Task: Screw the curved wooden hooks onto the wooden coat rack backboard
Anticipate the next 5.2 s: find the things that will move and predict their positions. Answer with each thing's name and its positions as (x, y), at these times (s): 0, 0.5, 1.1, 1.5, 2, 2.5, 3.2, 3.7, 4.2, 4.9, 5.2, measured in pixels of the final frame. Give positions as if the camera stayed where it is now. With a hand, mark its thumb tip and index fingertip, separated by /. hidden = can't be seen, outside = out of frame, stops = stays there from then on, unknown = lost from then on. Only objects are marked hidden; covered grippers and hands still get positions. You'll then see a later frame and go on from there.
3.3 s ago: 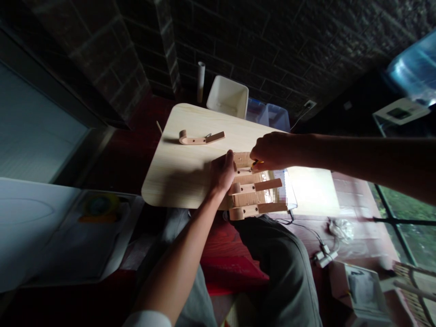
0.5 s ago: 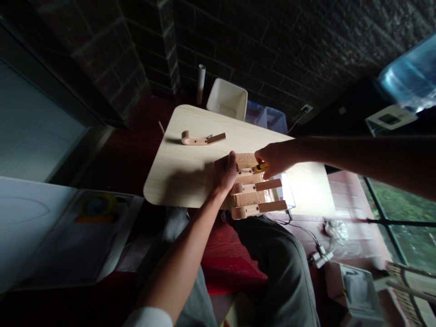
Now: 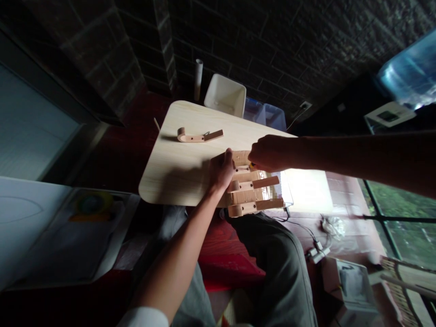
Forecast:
wooden coat rack backboard with three hooks: (247, 185) (247, 185) (247, 185) (249, 186) (250, 188) (254, 192) (256, 189) (231, 188) (234, 184) stops
yellow and black screwdriver: hidden hidden (258, 165) (298, 177) (313, 218) (305, 238) (312, 220) (296, 194) (263, 176) (261, 181) (261, 181)
curved wooden hook: (199, 138) (199, 138) (199, 138) (199, 138) (199, 138) (199, 138) (199, 138) (199, 138) (199, 138) (194, 135) (154, 94)
left hand: (231, 147)/(231, 168) (232, 147)/(230, 168) (230, 148)/(233, 167) (232, 156)/(234, 157) (233, 213)/(221, 187) (212, 194)/(206, 189) (233, 195)/(216, 178) (196, 184)/(188, 171) unknown

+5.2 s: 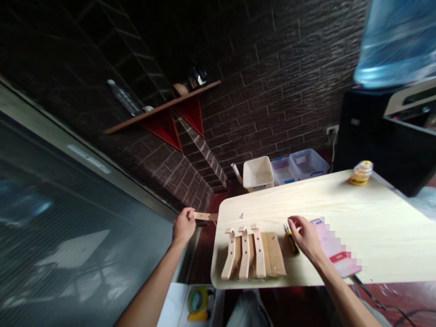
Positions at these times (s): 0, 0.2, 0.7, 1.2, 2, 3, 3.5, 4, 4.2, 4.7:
curved wooden hook: (204, 216) (217, 232) (286, 299) (276, 247) (272, 241) (269, 242) (270, 243) (268, 240) (267, 238) (270, 241)
left hand: (193, 216)/(196, 211) (203, 220)/(208, 216) (269, 263)/(286, 243) (270, 287)/(272, 270) (272, 271)/(270, 254) (271, 267)/(268, 251) (231, 240)/(233, 248) (229, 236)/(232, 234) (231, 237)/(232, 235) (232, 233)/(234, 234)
right hand: (289, 221)/(288, 222) (294, 242)/(291, 241) (283, 291)/(276, 281) (274, 238)/(272, 213) (267, 216)/(270, 223) (267, 225)/(266, 226) (267, 225)/(266, 226) (270, 215)/(260, 219) (262, 218)/(258, 220) (261, 219)/(260, 220)

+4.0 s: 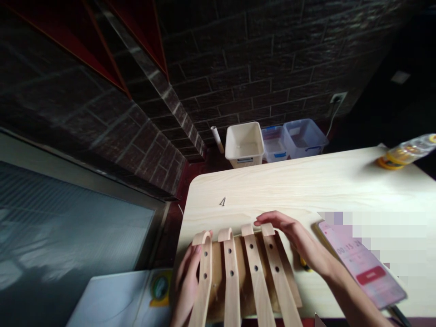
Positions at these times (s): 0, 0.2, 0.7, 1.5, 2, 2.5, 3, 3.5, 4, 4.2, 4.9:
curved wooden hook: (277, 271) (278, 271) (282, 273) (303, 268) (280, 275) (277, 275) (277, 273) (278, 270) stops
right hand: (282, 220)/(261, 224) (270, 228)/(258, 226) (266, 228)/(258, 223) (290, 210)/(276, 210) (267, 228)/(261, 223) (266, 229)/(259, 222) (285, 215)/(261, 217) (287, 210)/(262, 220) (285, 215)/(260, 225) (283, 216)/(260, 226) (284, 215)/(284, 229)

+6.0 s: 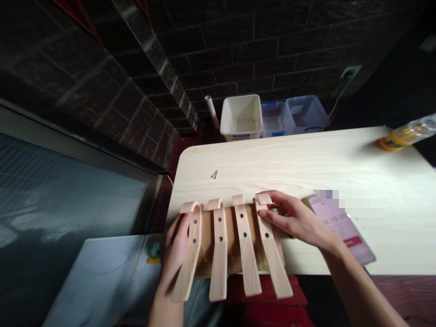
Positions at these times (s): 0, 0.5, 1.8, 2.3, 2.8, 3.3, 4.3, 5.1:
small metal screw: (216, 174) (216, 174) (216, 174) (216, 174) hidden hidden (239, 241) hidden
right hand: (263, 211)/(258, 208) (264, 207)/(256, 202) (301, 173)/(293, 176) (296, 167)/(287, 173) (297, 166)/(290, 173) (297, 169)/(287, 180) (303, 172)/(294, 181) (296, 175)/(290, 184)

